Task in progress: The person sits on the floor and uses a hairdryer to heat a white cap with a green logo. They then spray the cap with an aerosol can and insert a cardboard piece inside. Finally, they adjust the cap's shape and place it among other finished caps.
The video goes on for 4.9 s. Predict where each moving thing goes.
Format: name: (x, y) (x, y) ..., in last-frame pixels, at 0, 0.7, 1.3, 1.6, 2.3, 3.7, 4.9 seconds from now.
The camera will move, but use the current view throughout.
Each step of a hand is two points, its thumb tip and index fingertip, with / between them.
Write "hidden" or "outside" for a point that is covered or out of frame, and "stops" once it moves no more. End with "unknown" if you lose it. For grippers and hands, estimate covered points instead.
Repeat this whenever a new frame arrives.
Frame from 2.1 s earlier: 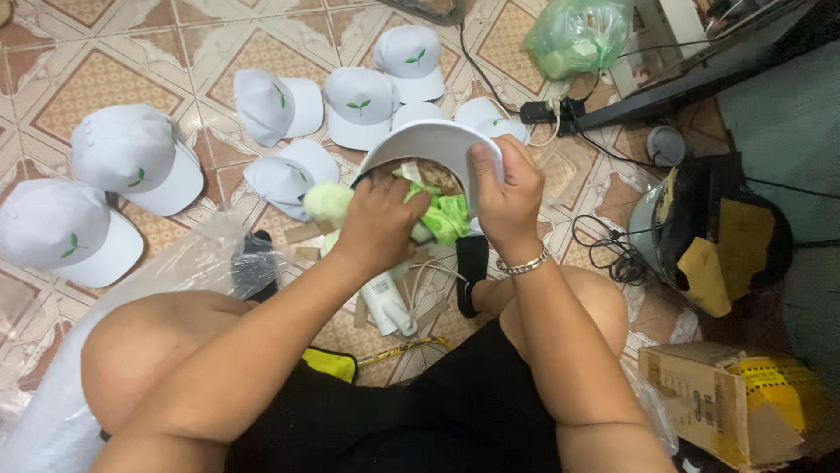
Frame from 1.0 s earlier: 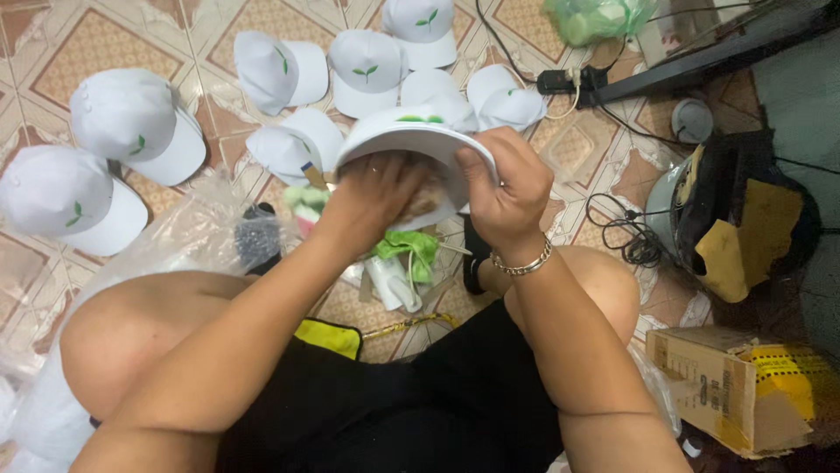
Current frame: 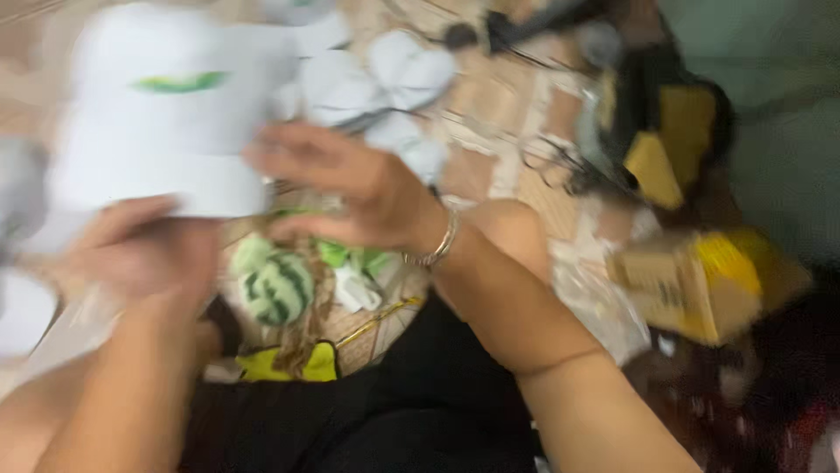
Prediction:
white cap with green sprout logo: (164, 116) (123, 166) outside outside outside outside outside
silver aerosol can: hidden (480, 267) (467, 328) (389, 399) (91, 400) outside outside
left hand: (128, 191)/(142, 133) (56, 246)/(71, 179) outside outside outside outside outside
right hand: (285, 228)/(262, 151) (463, 278)/(487, 246) (537, 249)/(474, 203) (432, 329)/(353, 247) (47, 437)/outside outside unknown

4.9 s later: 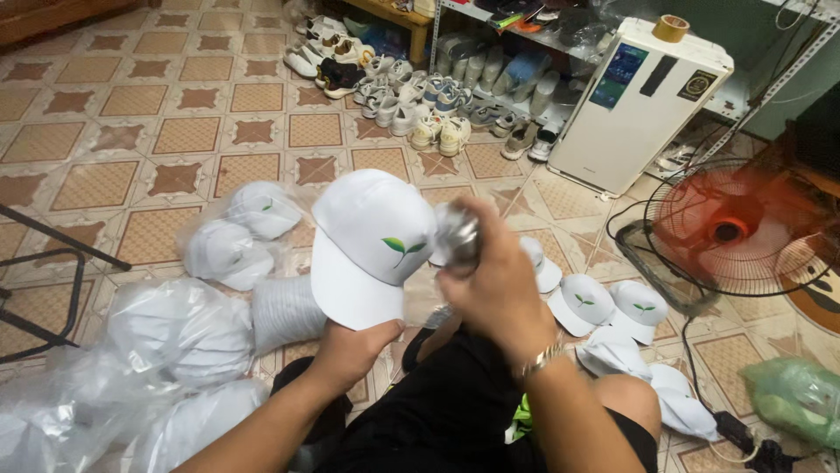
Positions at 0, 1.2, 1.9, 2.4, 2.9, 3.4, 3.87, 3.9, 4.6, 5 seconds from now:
white cap with green sprout logo: (371, 246) (412, 257) (420, 269) (421, 266) (417, 260) (431, 279) (430, 279) (429, 279) (430, 281) (441, 285)
silver aerosol can: (459, 256) (472, 353) (481, 321) (471, 311) (543, 390) (490, 363) (493, 369) (496, 369) (485, 334) (498, 309)
left hand: (399, 325)/(399, 312) (381, 326)/(394, 316) (391, 333)/(400, 324) (391, 332)/(399, 322) (383, 320)/(396, 313) (406, 339)/(415, 330) (402, 342)/(412, 333) (401, 342)/(411, 332) (404, 342)/(412, 332) (411, 348)/(423, 340)
right hand: (450, 266)/(457, 206) (437, 310)/(456, 247) (452, 292)/(475, 233) (456, 324)/(471, 268) (559, 337)/(609, 304) (457, 318)/(482, 260) (459, 336)/(476, 279) (462, 338)/(477, 282) (471, 343)/(478, 288) (470, 324)/(493, 267)

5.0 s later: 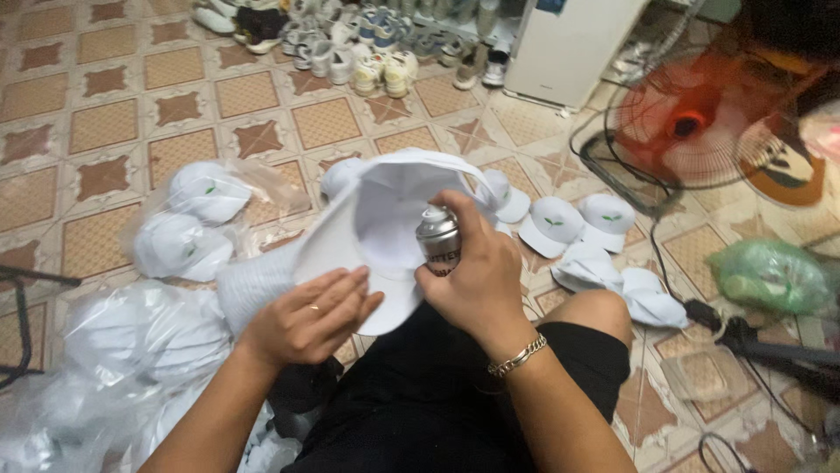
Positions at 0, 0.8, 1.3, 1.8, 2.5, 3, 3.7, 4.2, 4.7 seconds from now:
white cap with green sprout logo: (387, 231) hidden hidden hidden (489, 176) (506, 245) (522, 262) (553, 275) (552, 280)
silver aerosol can: (442, 247) (702, 406) (706, 388) (705, 402) stops
brown cardboard strip: hidden hidden hidden (610, 427) (705, 394) (670, 384) (640, 380) (618, 383) (620, 386)
left hand: (368, 301)/(378, 291) (362, 248)/(365, 242) (466, 251)/(469, 246) (489, 283)/(492, 279) (453, 250)/(460, 242) (515, 241)/(530, 232) (516, 300)/(540, 293) (508, 320)/(545, 308) (491, 318)/(540, 296)
right hand: (424, 265)/(436, 202) (670, 432)/(717, 444) (660, 432)/(718, 447) (609, 430)/(616, 426) (711, 384)/(695, 375) (673, 373)/(669, 365) (674, 356)/(653, 357) (616, 377)/(628, 363) (598, 387)/(651, 357)

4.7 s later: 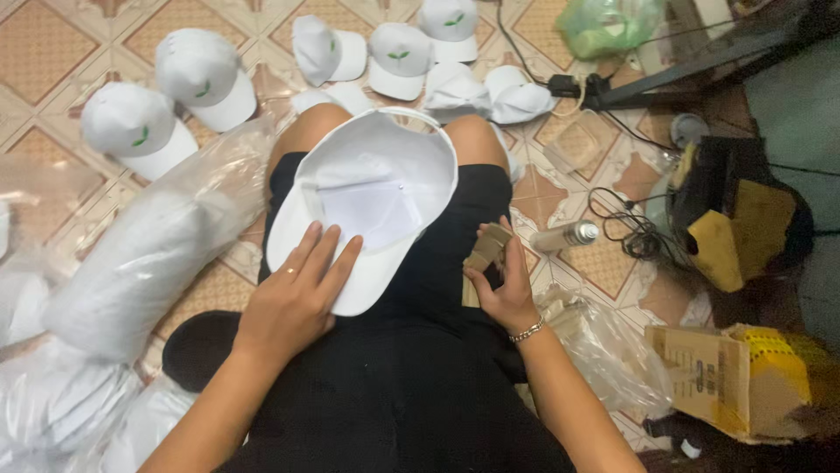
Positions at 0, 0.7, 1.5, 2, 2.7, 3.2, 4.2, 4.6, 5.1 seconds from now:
white cap with green sprout logo: (364, 206) (394, 226) (399, 235) (404, 240) (404, 239) (396, 247) (386, 250) (381, 248) (380, 221)
brown cardboard strip: (483, 260) (530, 257) (366, 220) (377, 230) (367, 252) (360, 265) (353, 273) (337, 268) (366, 251)
left hand: (321, 284)/(356, 236) (361, 265)/(362, 253) (355, 263)/(350, 259) (358, 274)/(355, 272) (346, 275)/(323, 240) (338, 274)/(299, 225) (330, 276)/(268, 228) (332, 276)/(255, 222) (327, 264)/(244, 231)
right hand: (466, 269)/(499, 220) (487, 251)/(489, 245) (386, 235)/(381, 224) (388, 243)/(384, 227) (373, 261)/(371, 251) (367, 278)/(364, 264) (351, 293)/(357, 275) (345, 296)/(345, 274) (424, 268)/(476, 243)

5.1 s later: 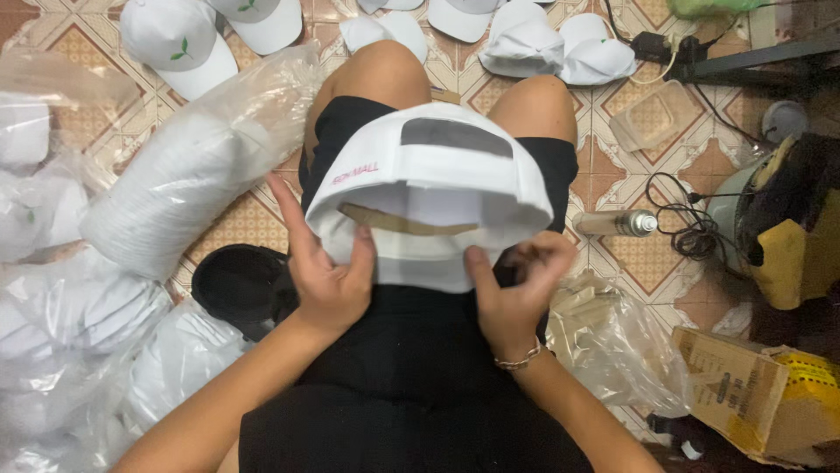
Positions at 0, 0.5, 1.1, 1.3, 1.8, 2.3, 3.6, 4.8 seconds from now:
white cap with green sprout logo: (427, 191) (442, 202) (434, 206) (452, 208) (440, 209) (416, 201) (403, 192) (414, 210)
brown cardboard strip: (407, 223) (432, 232) (435, 233) (436, 234) (438, 234) hidden hidden hidden
left hand: (361, 232)/(273, 185) (388, 219)/(318, 160) (395, 220)/(342, 171) (399, 222)/(334, 167) (407, 227)/(340, 158) (468, 335)/(460, 259) (312, 181)/(353, 147) (316, 189)/(375, 173)
right hand: (469, 251)/(530, 229) (464, 238)/(483, 248) (463, 233)/(488, 234) (470, 233)/(485, 241) (473, 234)/(488, 252) (471, 238)/(502, 224) (560, 228)/(513, 195) (546, 228)/(509, 192)

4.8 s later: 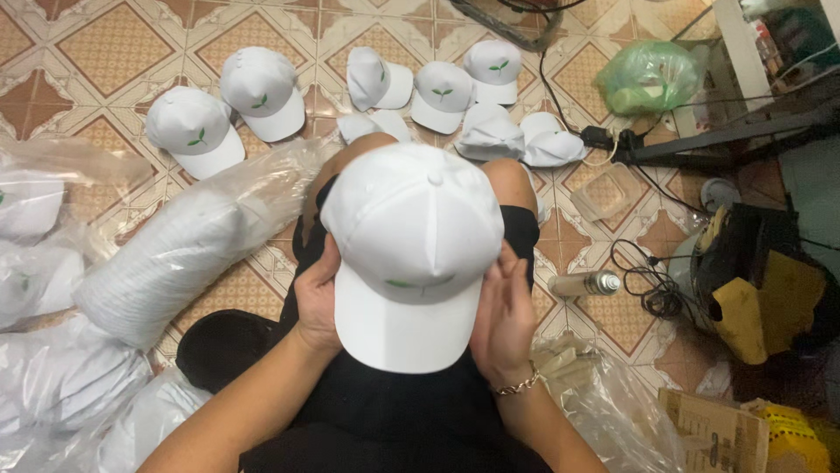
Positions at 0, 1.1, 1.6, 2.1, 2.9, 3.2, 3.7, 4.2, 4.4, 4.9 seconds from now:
white cap with green sprout logo: (411, 252) (411, 269) (415, 267) (415, 266) (423, 265) (451, 282) (449, 272) (509, 235) (451, 246) (438, 257)
left hand: (330, 234)/(379, 221) (337, 243)/(380, 232) (332, 246)/(374, 230) (332, 245)/(376, 231) (341, 246)/(388, 230) (378, 247)/(419, 248) (379, 243)/(423, 240) (414, 290)/(388, 217) (411, 253)/(381, 187) (408, 249)/(382, 177)
right hand: (523, 266)/(491, 239) (453, 316)/(489, 265) (450, 327)/(486, 262) (449, 336)/(487, 274) (574, 261)/(536, 223) (519, 303)/(459, 283) (534, 294)/(478, 254) (424, 299)/(450, 258) (379, 323)/(406, 263) (474, 229)/(503, 195)

